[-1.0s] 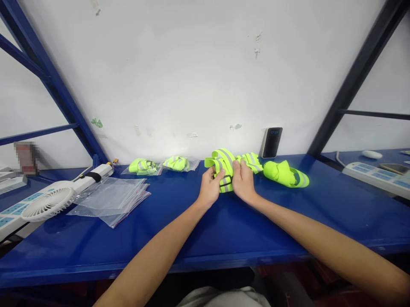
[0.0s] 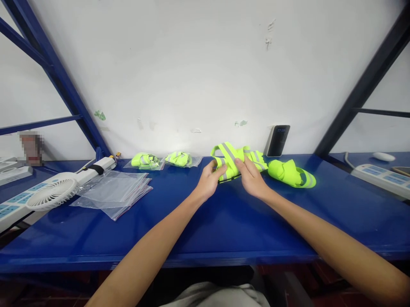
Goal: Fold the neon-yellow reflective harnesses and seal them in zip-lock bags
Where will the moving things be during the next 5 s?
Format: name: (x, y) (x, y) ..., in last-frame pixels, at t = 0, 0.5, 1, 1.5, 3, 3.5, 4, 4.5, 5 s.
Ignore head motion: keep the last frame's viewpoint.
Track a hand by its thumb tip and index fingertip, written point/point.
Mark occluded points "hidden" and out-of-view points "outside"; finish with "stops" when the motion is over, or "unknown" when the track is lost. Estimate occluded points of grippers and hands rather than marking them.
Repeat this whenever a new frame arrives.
neon-yellow reflective harness: (229, 161) (226, 163) (228, 155) (228, 157) (224, 165) (229, 167) (229, 167) (227, 163) (218, 168)
left hand: (228, 166)/(228, 161) (228, 177)/(231, 158) (230, 171)/(218, 156) (228, 167)/(224, 167) (221, 176)/(223, 163) (219, 179)/(220, 179) (223, 181)/(224, 183) unknown
right hand: (236, 159)/(228, 159) (229, 164)/(226, 161) (235, 158)/(234, 160) (235, 157)/(234, 158) (231, 161)/(225, 158) (226, 166)/(224, 172) (230, 167)/(229, 170) (232, 165)/(233, 168) (226, 170)/(226, 169)

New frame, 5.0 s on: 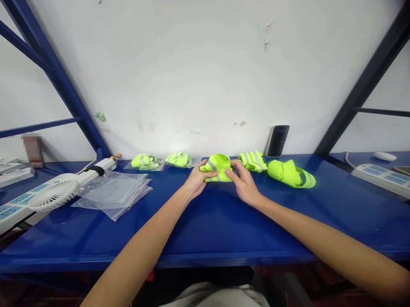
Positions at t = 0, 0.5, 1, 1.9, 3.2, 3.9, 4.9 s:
neon-yellow reflective harness: (218, 168) (215, 173) (220, 177) (216, 173) (219, 176) (222, 179) (221, 172)
left hand: (220, 174)/(216, 162) (213, 169)/(211, 162) (213, 183)/(213, 167) (210, 176)/(206, 163) (211, 179)/(213, 168) (221, 177)/(217, 168) (216, 162)/(215, 164)
right hand: (226, 170)/(226, 169) (225, 171)/(220, 173) (229, 170)/(225, 170) (226, 167)/(223, 164) (229, 175)/(220, 167) (228, 175)/(226, 166) (225, 169)/(228, 158)

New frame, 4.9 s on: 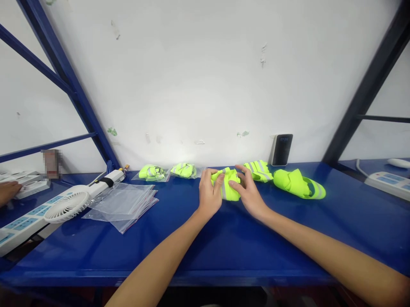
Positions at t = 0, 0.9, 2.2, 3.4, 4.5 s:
neon-yellow reflective harness: (227, 183) (228, 186) (230, 192) (233, 191) (238, 185)
clear zip-lock bag: (122, 201) (122, 201) (122, 201) (192, 191) (200, 197)
left hand: (221, 174)/(221, 175) (225, 177)/(224, 178) (229, 184)/(224, 176) (216, 217)/(214, 219) (227, 188)/(227, 191)
right hand: (230, 180)/(233, 169) (234, 175)/(228, 175) (228, 185)/(224, 181) (230, 176)/(231, 177) (237, 173)/(238, 176)

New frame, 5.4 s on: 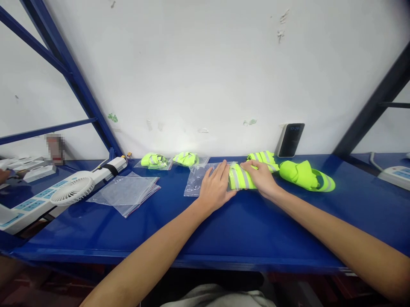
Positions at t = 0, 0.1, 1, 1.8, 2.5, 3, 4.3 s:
neon-yellow reflective harness: (241, 177) (240, 177) (237, 180) (234, 178) (220, 177) (213, 177) (232, 195)
clear zip-lock bag: (205, 179) (206, 181) (207, 184) (207, 183) (207, 180) (202, 180) (233, 193)
left hand: (236, 189)/(231, 165) (236, 190)/(233, 166) (228, 189)/(230, 177) (227, 186)/(228, 170) (226, 184)/(230, 170) (222, 185)/(229, 172) (223, 162)/(225, 161)
right hand: (240, 163)/(242, 168) (240, 164)/(241, 169) (238, 173)/(235, 172) (233, 172)/(232, 169) (233, 174)/(230, 171) (238, 193)/(225, 187) (239, 164)/(241, 168)

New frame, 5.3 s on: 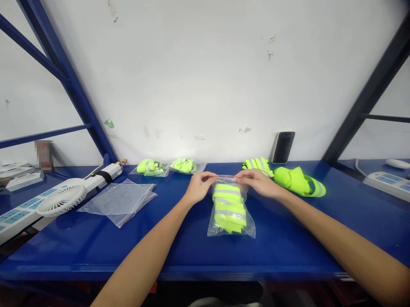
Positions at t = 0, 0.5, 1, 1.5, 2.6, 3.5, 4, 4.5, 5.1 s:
neon-yellow reflective harness: (229, 208) (237, 222) (237, 222) (237, 222) (236, 223) (233, 219) (232, 220) (227, 215) (224, 218)
clear zip-lock bag: (230, 207) (237, 223) (237, 222) (237, 222) (237, 224) (234, 220) (233, 220) (229, 215) (227, 220)
left hand: (216, 179)/(219, 179) (226, 192)/(227, 193) (222, 191)/(221, 194) (224, 191)/(222, 193) (223, 190)/(223, 193) (225, 189)/(225, 191) (222, 190)/(222, 193) (215, 185)/(215, 189) (218, 192)/(220, 191)
right hand: (235, 180)/(234, 184) (233, 193)/(234, 197) (230, 195)/(232, 197) (232, 196)/(232, 196) (228, 194)/(229, 198) (226, 191)/(228, 195) (227, 191)/(228, 195) (236, 184)/(233, 189) (227, 187)/(227, 191)

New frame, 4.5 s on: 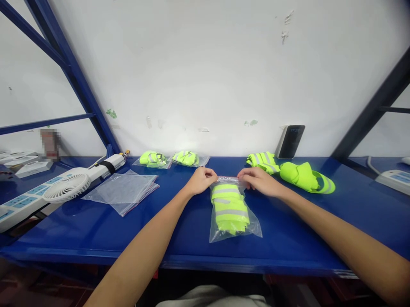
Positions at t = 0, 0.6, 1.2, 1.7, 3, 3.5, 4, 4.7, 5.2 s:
neon-yellow reflective harness: (230, 208) (227, 211) (225, 213) (228, 219) (232, 199) (221, 176) (217, 161) (221, 160) (221, 160)
clear zip-lock bag: (232, 208) (229, 213) (228, 215) (231, 221) (233, 201) (220, 176) (218, 161) (225, 161) (225, 161)
clear zip-lock bag: (122, 189) (122, 189) (122, 189) (122, 189) (122, 189) (120, 186) (157, 186) (184, 185) (173, 186)
neon-yellow reflective harness: (263, 162) (263, 162) (263, 162) (263, 162) (263, 162) (263, 162) (263, 162) (262, 162) (243, 194)
left hand: (218, 178)/(218, 182) (221, 185)/(223, 184) (224, 183)/(223, 186) (231, 185)/(229, 188) (203, 160)/(207, 164) (138, 192)/(136, 192) (188, 186)/(185, 189) (216, 180)/(216, 184) (207, 173)/(209, 177)
right hand: (240, 177)/(237, 182) (230, 180)/(231, 184) (229, 180)/(229, 184) (229, 182)/(234, 191) (241, 178)/(235, 163) (232, 179)/(226, 168) (225, 172)/(220, 156) (249, 163)/(254, 154) (239, 202)/(234, 182)

